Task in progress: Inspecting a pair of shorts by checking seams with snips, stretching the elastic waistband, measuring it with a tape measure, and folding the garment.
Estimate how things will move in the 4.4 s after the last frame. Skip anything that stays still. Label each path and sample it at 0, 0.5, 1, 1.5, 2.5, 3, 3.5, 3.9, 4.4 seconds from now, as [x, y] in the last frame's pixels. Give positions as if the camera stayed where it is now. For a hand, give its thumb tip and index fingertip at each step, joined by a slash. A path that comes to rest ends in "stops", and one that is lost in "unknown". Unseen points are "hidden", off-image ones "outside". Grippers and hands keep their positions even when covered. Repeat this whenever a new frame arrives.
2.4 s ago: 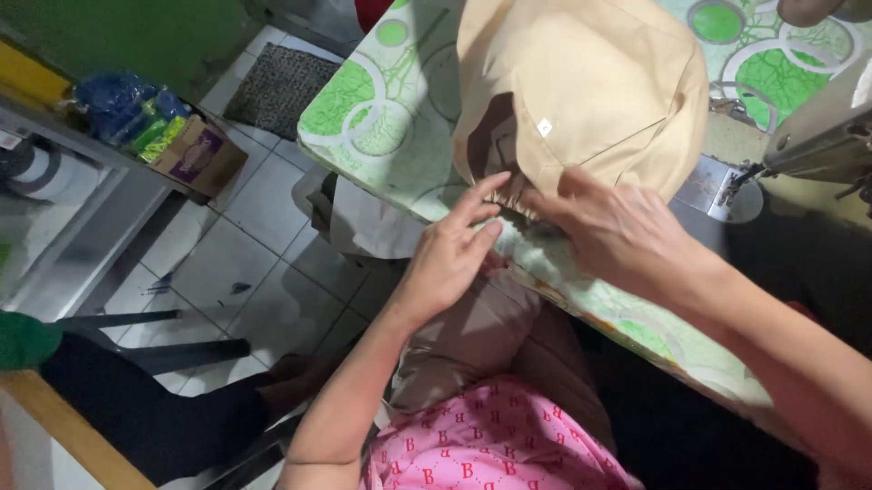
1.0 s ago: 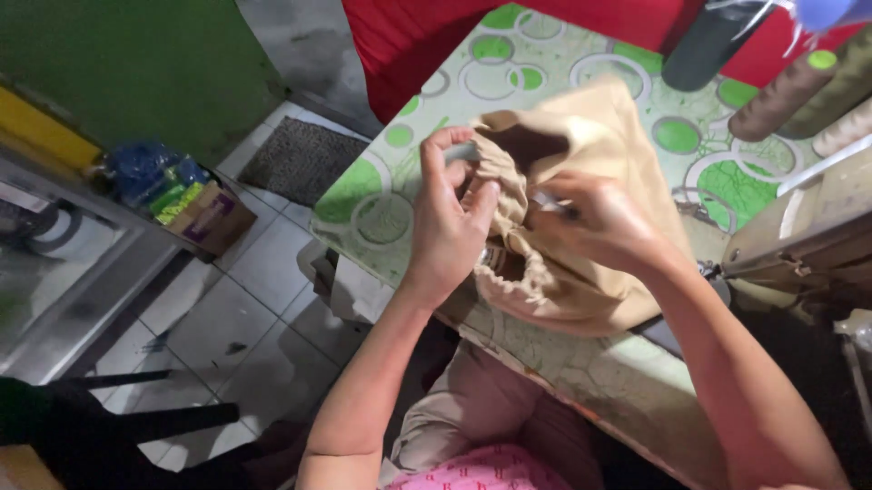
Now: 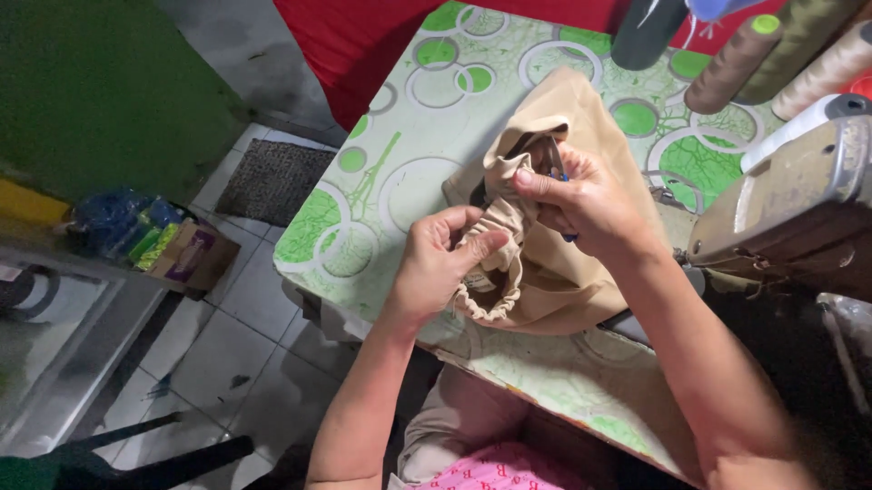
blue-handled thread snips: [561, 180] [564, 175] [554, 183] [561, 174] [580, 211] [551, 276] [551, 259] [555, 252] [563, 250]
left hand: [521, 237]/[511, 224] [491, 241]/[496, 240] [508, 247]/[505, 242] [508, 251]/[504, 250] [496, 246]/[515, 241] [492, 256]/[508, 253] [494, 277]/[491, 270] [487, 270]/[491, 262] [509, 283]/[507, 267]
right hand: [514, 174]/[531, 178] [519, 173]/[532, 176] [501, 186]/[515, 188] [503, 175]/[515, 174] [549, 221]/[553, 218] [522, 280]/[539, 285] [517, 273]/[514, 259] [516, 258]/[515, 236] [522, 247]/[534, 247]

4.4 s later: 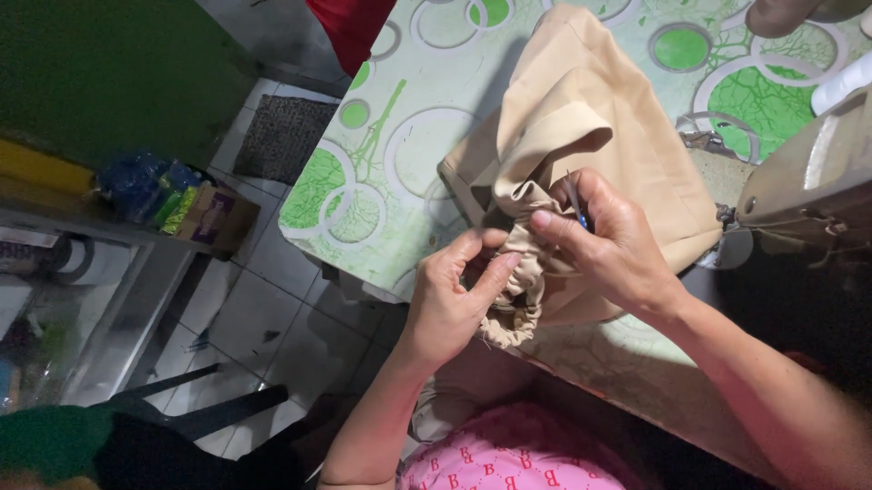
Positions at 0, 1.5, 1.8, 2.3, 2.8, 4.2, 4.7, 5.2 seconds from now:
beige shorts: [579, 170] [572, 176] [561, 170] [570, 178] [571, 181] [566, 183] stops
blue-handled thread snips: [582, 218] [569, 221] [616, 190] [591, 278] [591, 277] [578, 276] stops
left hand: [518, 258]/[516, 240] [543, 294]/[548, 263] [549, 273]/[558, 233] [553, 281]/[567, 247] [555, 284]/[570, 250] [547, 289]/[561, 256] stops
right hand: [535, 215]/[549, 214] [509, 228]/[518, 215] [576, 208]/[594, 182] [582, 294]/[583, 284] [585, 288]/[597, 291] [588, 291]/[564, 268] [580, 289]/[562, 268] [581, 290]/[571, 277]

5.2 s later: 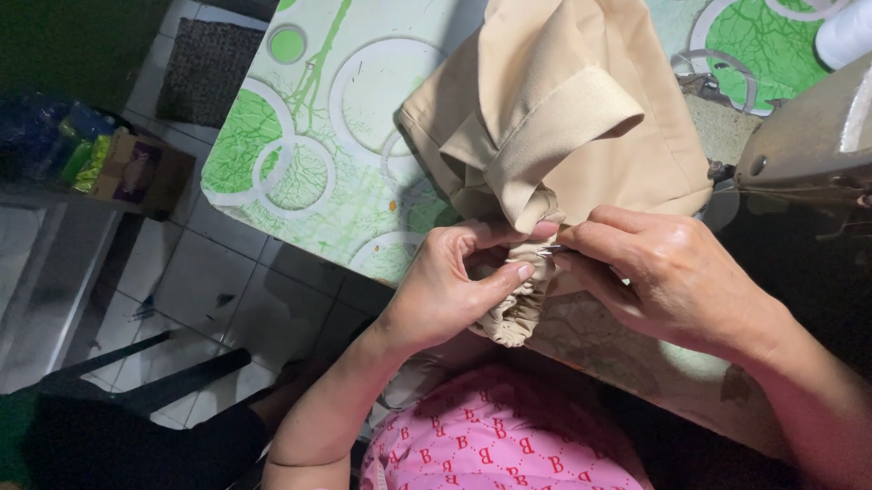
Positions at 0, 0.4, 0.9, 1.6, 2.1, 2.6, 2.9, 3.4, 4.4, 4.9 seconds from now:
right hand: [569, 263]/[558, 248] [568, 262]/[560, 247] [570, 264]/[540, 231] [575, 259]/[551, 237] [562, 268]/[541, 240] [569, 266]/[552, 245] [577, 258]/[547, 240] [576, 257]/[557, 248] [575, 261]/[556, 249] [580, 258]/[549, 236]

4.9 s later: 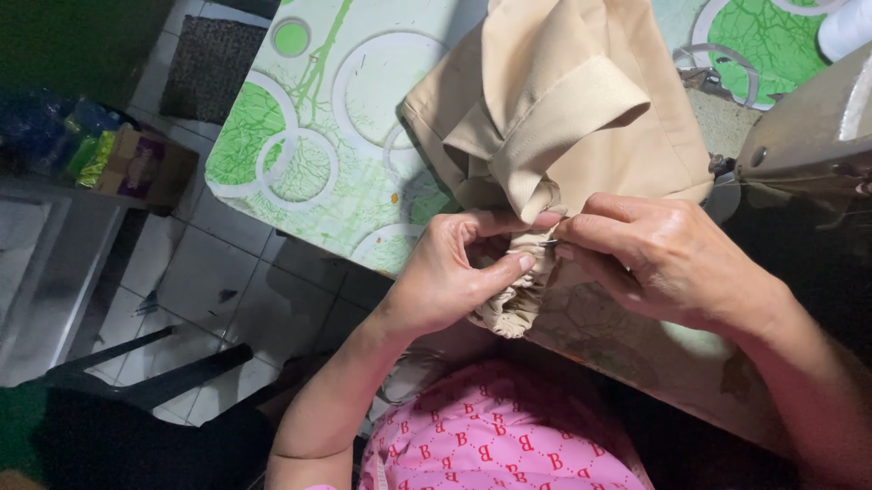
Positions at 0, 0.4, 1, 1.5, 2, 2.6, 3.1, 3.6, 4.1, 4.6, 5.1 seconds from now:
blue-handled thread snips: [559, 244] [557, 243] [557, 244] [553, 246] [559, 244] [557, 246] [553, 247] [558, 244] [558, 244] [559, 244] [628, 234]
right hand: [579, 249]/[549, 227] [578, 248]/[544, 223] [577, 250]/[545, 225] [568, 252]/[564, 246] [568, 254]/[550, 237] [577, 252]/[561, 241] [567, 250]/[562, 245] [569, 255]/[549, 233] [569, 245]/[558, 240] [561, 259]/[558, 252] [562, 246]/[576, 227]

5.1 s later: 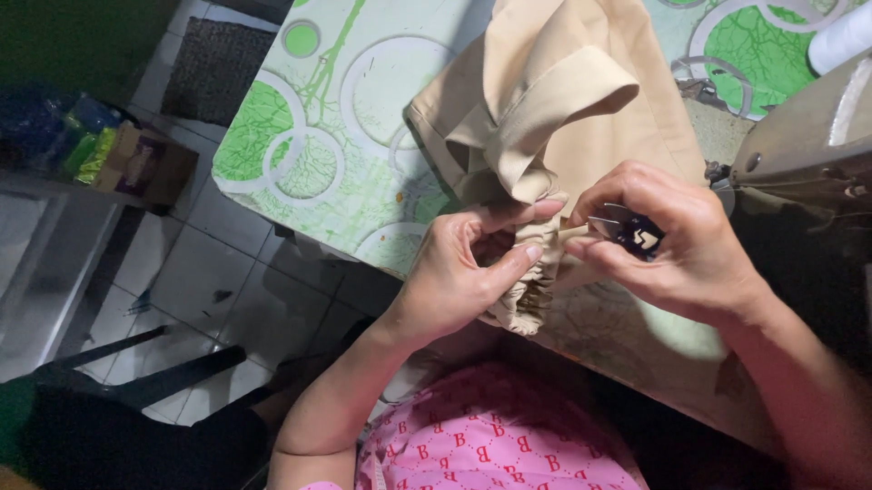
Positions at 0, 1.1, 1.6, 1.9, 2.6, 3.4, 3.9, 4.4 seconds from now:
beige shorts: [559, 133] [563, 125] [563, 133] [570, 132] [524, 145] [493, 152] [494, 152] [523, 131]
blue-handled thread snips: [629, 231] [601, 225] [656, 215] [571, 316] [653, 136] [606, 99] [604, 126] [617, 119]
left hand: [543, 246]/[559, 204] [550, 232]/[574, 189] [539, 222]/[561, 177] [514, 208]/[530, 158] [448, 211]/[424, 211] [409, 237]/[416, 243] [438, 241]/[435, 222] [491, 166]/[480, 149]
right hand: [566, 242]/[579, 224] [565, 222]/[571, 218] [605, 206]/[614, 215] [523, 332]/[538, 281] [643, 151]/[628, 111] [600, 115]/[580, 100] [599, 149]/[553, 142] [556, 151]/[565, 140]

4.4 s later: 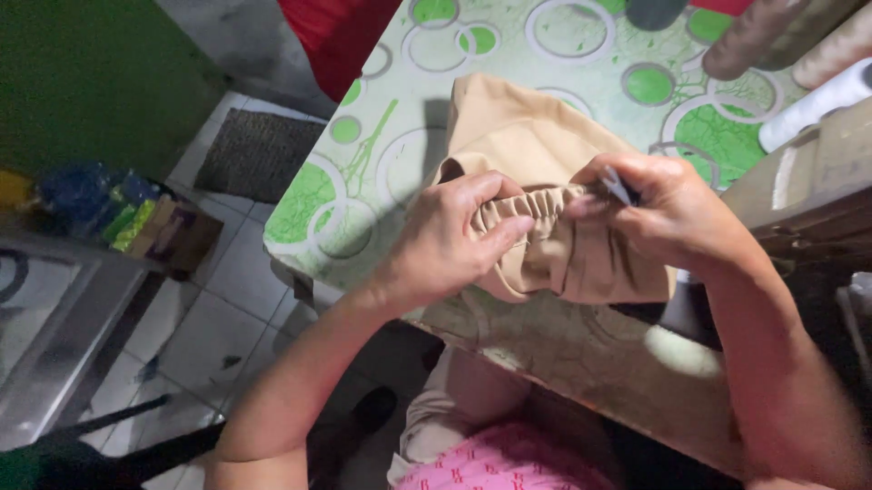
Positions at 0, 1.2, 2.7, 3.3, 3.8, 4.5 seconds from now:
beige shorts: [548, 197] [579, 143] [568, 150] [570, 151] [547, 152] [502, 187]
blue-handled thread snips: [621, 188] [641, 149] [621, 169] [626, 160] [613, 226] hidden
left hand: [526, 223]/[516, 211] [560, 228]/[542, 208] [562, 209]/[550, 198] [550, 239]/[539, 232] [437, 239]/[446, 234] [446, 276]/[444, 274]
right hand: [574, 213]/[581, 204] [631, 110]/[648, 143] [597, 139]/[606, 156] [607, 126]/[627, 148] [630, 242]/[619, 232] [537, 334]/[516, 258]

